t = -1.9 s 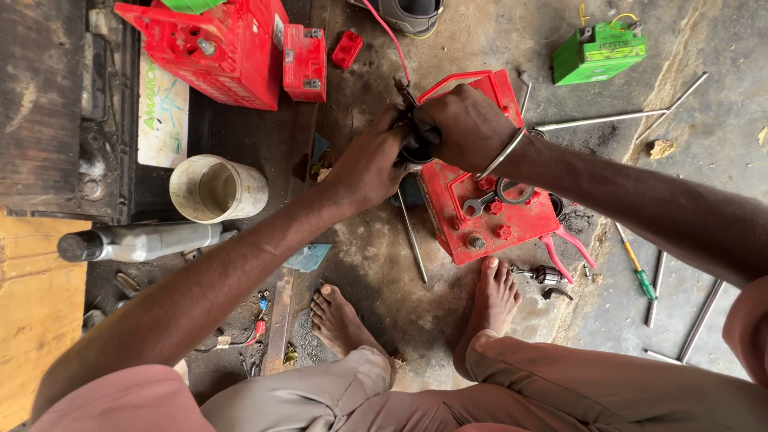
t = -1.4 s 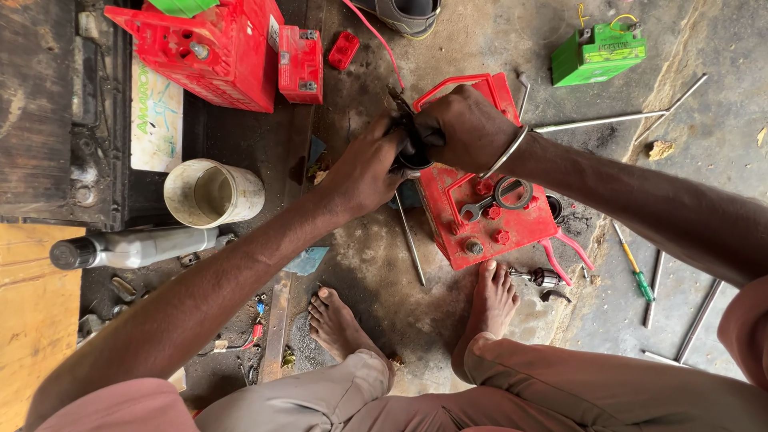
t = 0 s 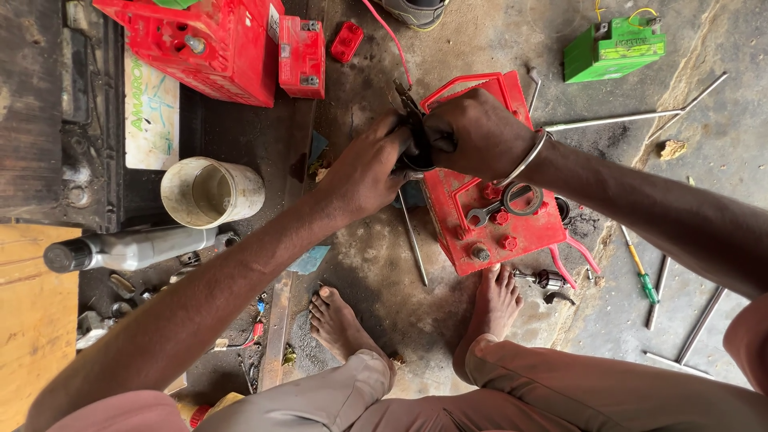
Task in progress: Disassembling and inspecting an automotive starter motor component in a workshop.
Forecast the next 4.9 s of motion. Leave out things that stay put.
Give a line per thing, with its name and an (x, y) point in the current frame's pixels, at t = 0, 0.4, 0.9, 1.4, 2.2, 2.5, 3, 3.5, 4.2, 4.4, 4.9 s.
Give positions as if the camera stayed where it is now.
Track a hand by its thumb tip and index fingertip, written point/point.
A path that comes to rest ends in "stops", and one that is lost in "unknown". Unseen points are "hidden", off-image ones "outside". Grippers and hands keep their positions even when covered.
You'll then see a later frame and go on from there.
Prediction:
left hand: (410, 174)/(416, 135) (414, 180)/(416, 139) (420, 169)/(414, 148) (424, 172)/(418, 144) (417, 176)/(416, 142) (416, 175)/(415, 143) (418, 173)/(414, 145) (416, 175)/(415, 141) (426, 177)/(413, 145) (417, 174)/(416, 142) (415, 178)/(417, 147)

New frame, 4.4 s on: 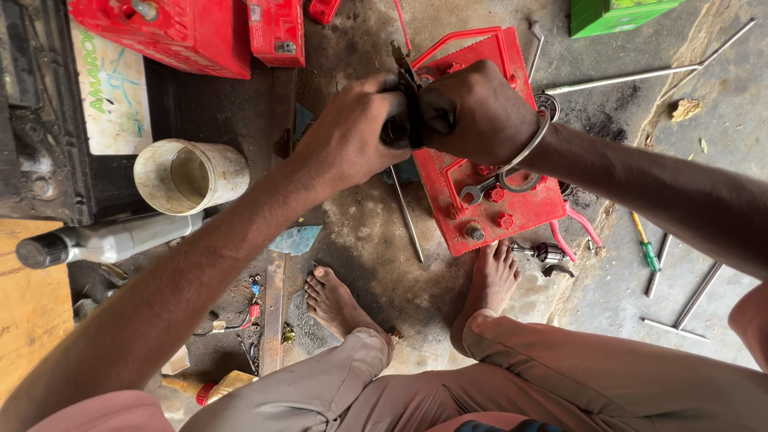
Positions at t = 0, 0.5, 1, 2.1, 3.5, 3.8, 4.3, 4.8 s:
black starter motor housing: (404, 125) (402, 128) (396, 126) (391, 135) (387, 131) (389, 131) (390, 138) (391, 139)
metal clamp with red wire: (404, 67) (396, 70) (392, 69) (392, 74) (382, 76) stops
left hand: (410, 150)/(407, 115) (408, 154)/(409, 121) (405, 146)/(402, 122) (404, 170)/(402, 94) (410, 158)/(397, 107) (411, 156)/(399, 107) (410, 162)/(400, 113) (400, 155)/(397, 114)
right hand: (422, 135)/(436, 121) (419, 133)/(420, 113) (418, 140)/(419, 117) (423, 142)/(424, 122) (419, 135)/(402, 122) (420, 135)/(408, 125) stops

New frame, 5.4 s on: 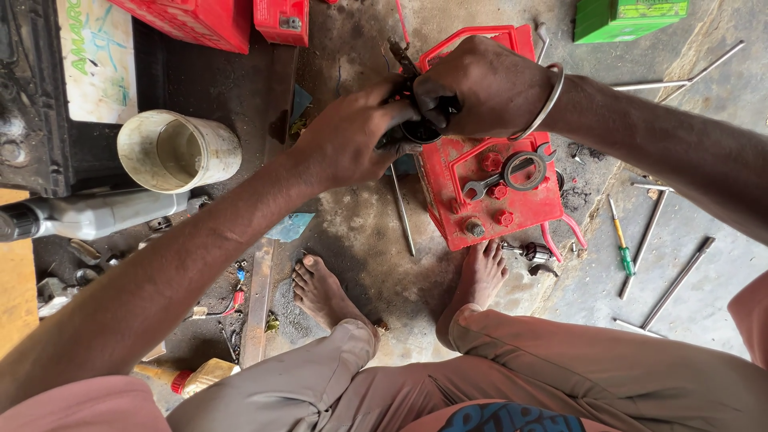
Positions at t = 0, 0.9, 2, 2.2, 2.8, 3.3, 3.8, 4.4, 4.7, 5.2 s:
black starter motor housing: (414, 122) (412, 124) (419, 113) (427, 108) (435, 101) stops
metal clamp with red wire: (403, 60) (406, 67) (409, 55) (421, 55) (441, 55) (440, 55) (431, 52) (431, 63) (426, 59) (427, 53)
left hand: (411, 149)/(415, 115) (422, 159)/(421, 117) (426, 144)/(423, 115) (434, 145)/(436, 114) (426, 139)/(437, 112) (432, 138)/(432, 114) (437, 135)/(433, 110) (433, 135)/(433, 113) (437, 129)/(440, 99) (442, 129)/(445, 97)
right hand: (441, 124)/(440, 112) (446, 139)/(450, 117) (442, 144)/(433, 111) (469, 127)/(467, 79) (458, 103)/(460, 55) (450, 102)/(454, 56) (452, 103)/(452, 62) (448, 97)/(458, 63) (444, 92)/(453, 64) (443, 90)/(450, 38)

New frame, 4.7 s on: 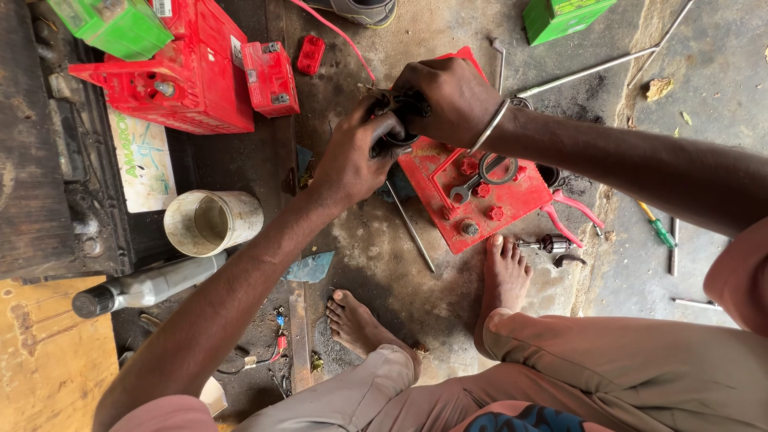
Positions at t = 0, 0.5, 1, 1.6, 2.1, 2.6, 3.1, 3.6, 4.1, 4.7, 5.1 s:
black starter motor housing: (395, 126) (394, 124) (382, 112) (389, 116) (384, 86) (383, 87) stops
metal clamp with red wire: (382, 96) (381, 91) (379, 83) (377, 73) (380, 43) (376, 39) (378, 42) (376, 43) (378, 45) (374, 41) (356, 27)
left hand: (406, 148)/(400, 124) (408, 148)/(403, 121) (395, 132)/(381, 99) (405, 134)/(395, 119) (394, 109)/(389, 90) (393, 109)/(390, 87) (396, 107)/(391, 84) (394, 107)/(391, 80) (397, 106)/(392, 93) (395, 105)/(390, 84) (392, 105)/(389, 83)
right hand: (404, 118)/(404, 94) (402, 116)/(395, 75) (409, 100)/(401, 91) (405, 102)/(416, 81) (406, 82)/(415, 54) (408, 76)/(411, 49) (407, 76)/(410, 51) (407, 75)/(409, 50) (406, 77)/(410, 51) stops

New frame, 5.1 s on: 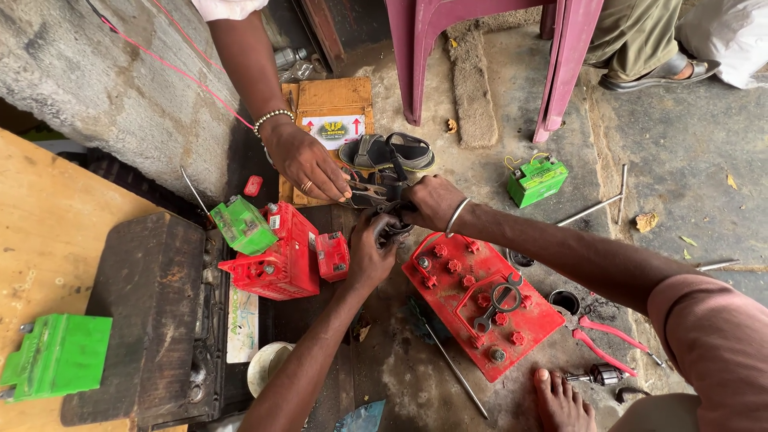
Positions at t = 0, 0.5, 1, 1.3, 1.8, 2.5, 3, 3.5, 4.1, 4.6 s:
metal clamp with red wire: (373, 196) (379, 204) (388, 204) (388, 206) (389, 206) (391, 207) hidden hidden hidden hidden

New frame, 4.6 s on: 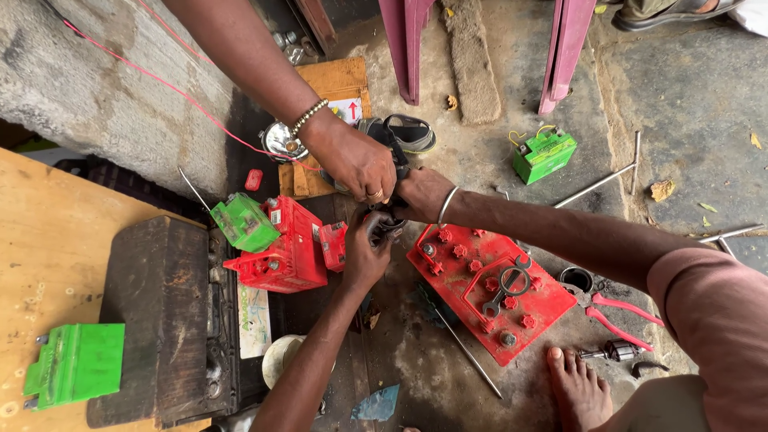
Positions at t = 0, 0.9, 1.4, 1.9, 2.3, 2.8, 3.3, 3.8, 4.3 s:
right hand: (399, 216)/(403, 201) (397, 216)/(404, 201) (399, 216)/(404, 199) (401, 216)/(404, 200) (399, 214)/(404, 200) (397, 212)/(396, 202) (400, 212)/(402, 199) (401, 213)/(402, 200) (416, 237)/(397, 212)

